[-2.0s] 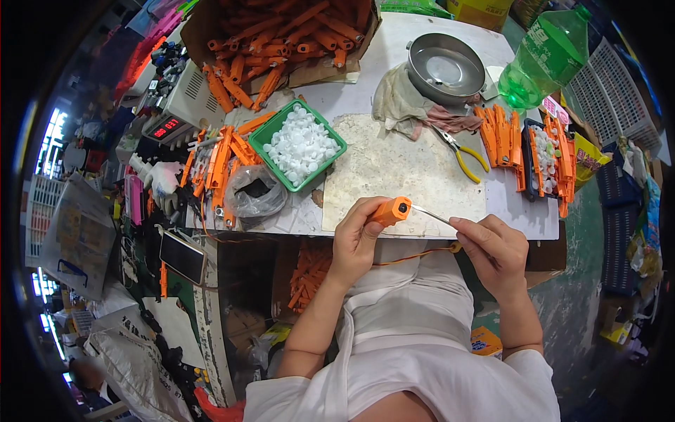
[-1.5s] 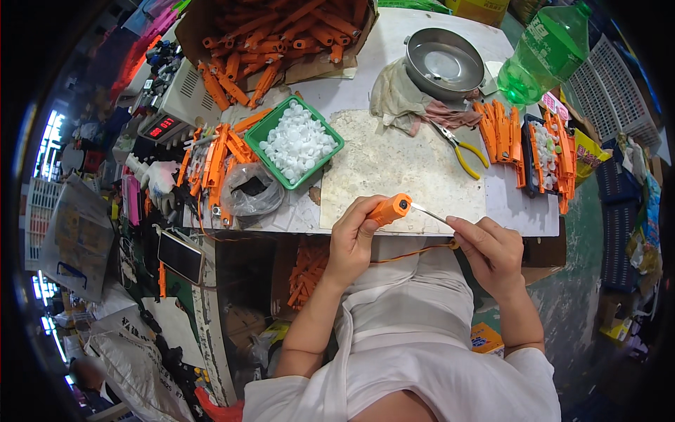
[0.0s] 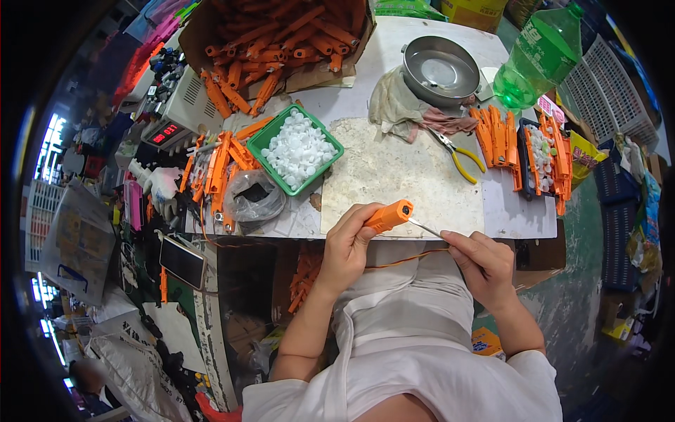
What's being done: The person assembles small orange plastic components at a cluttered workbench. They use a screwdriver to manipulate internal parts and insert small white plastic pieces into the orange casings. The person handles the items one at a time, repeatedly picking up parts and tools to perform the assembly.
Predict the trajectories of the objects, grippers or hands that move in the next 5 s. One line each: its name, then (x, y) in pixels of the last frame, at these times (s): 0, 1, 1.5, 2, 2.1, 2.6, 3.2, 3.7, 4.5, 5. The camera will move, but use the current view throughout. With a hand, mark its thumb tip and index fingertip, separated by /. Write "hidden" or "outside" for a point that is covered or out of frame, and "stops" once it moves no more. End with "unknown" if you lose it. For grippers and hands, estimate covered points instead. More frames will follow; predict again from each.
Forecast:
orange plastic casing with internal parts: (388, 217) (390, 221) (393, 222) (393, 222) (385, 218) (394, 222) (390, 212) (371, 200) (374, 217) (390, 230)
small screwdriver with clear and blue handle: (436, 233) (427, 232) (434, 234) (429, 231) (429, 237) (430, 245) (429, 245) (437, 218) (446, 177) (446, 177)
left hand: (376, 225)/(380, 207) (398, 233)/(391, 198) (402, 235)/(395, 197) (401, 230)/(392, 198) (396, 223)/(390, 195) (403, 226)/(398, 202) (397, 217)/(395, 194) (375, 202)/(374, 182) (369, 220)/(370, 194) (393, 234)/(398, 198)
right hand: (451, 251)/(445, 231) (441, 243)/(430, 232) (450, 239)/(434, 240) (451, 251)/(438, 234) (448, 255)/(437, 237) (443, 256)/(431, 244) (442, 251)/(432, 247) (451, 235)/(439, 218) outside outside

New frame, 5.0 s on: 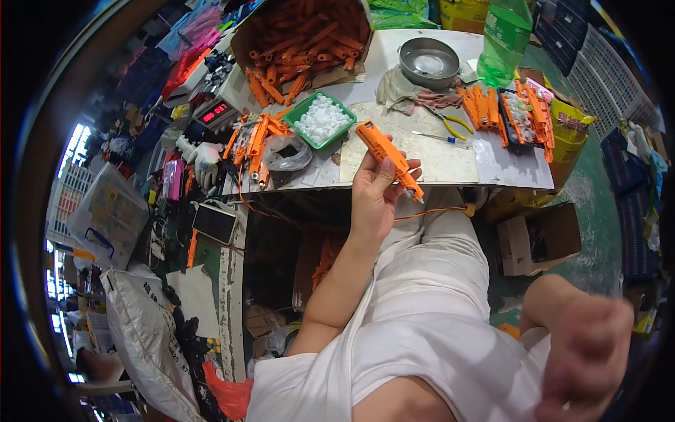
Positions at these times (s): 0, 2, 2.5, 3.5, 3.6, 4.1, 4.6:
orange plastic casing with internal parts: (389, 158) (406, 163) (409, 158) (407, 157) (408, 157) stops
right hand: (530, 370)/(541, 365) (424, 166)/(421, 150) (432, 172)/(433, 153) (418, 181)/(419, 160) (415, 182)/(418, 163) stops

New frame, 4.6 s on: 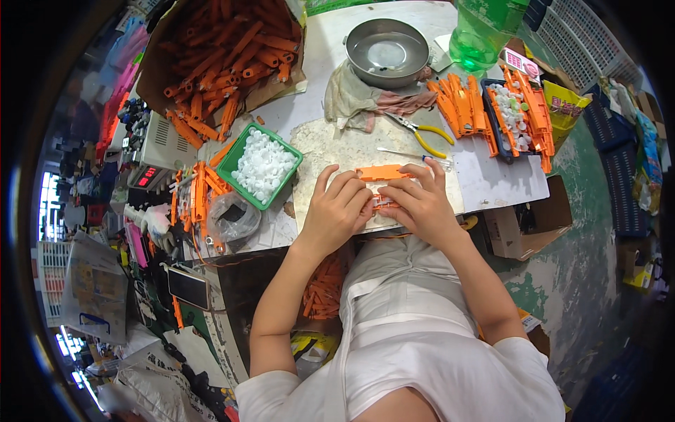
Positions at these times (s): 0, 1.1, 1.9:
left hand: (368, 202)/(366, 195) (497, 170)/(503, 163) (253, 145)/(247, 139)
right hand: (384, 215)/(385, 191) (521, 206)/(515, 206) (499, 205)/(495, 209)

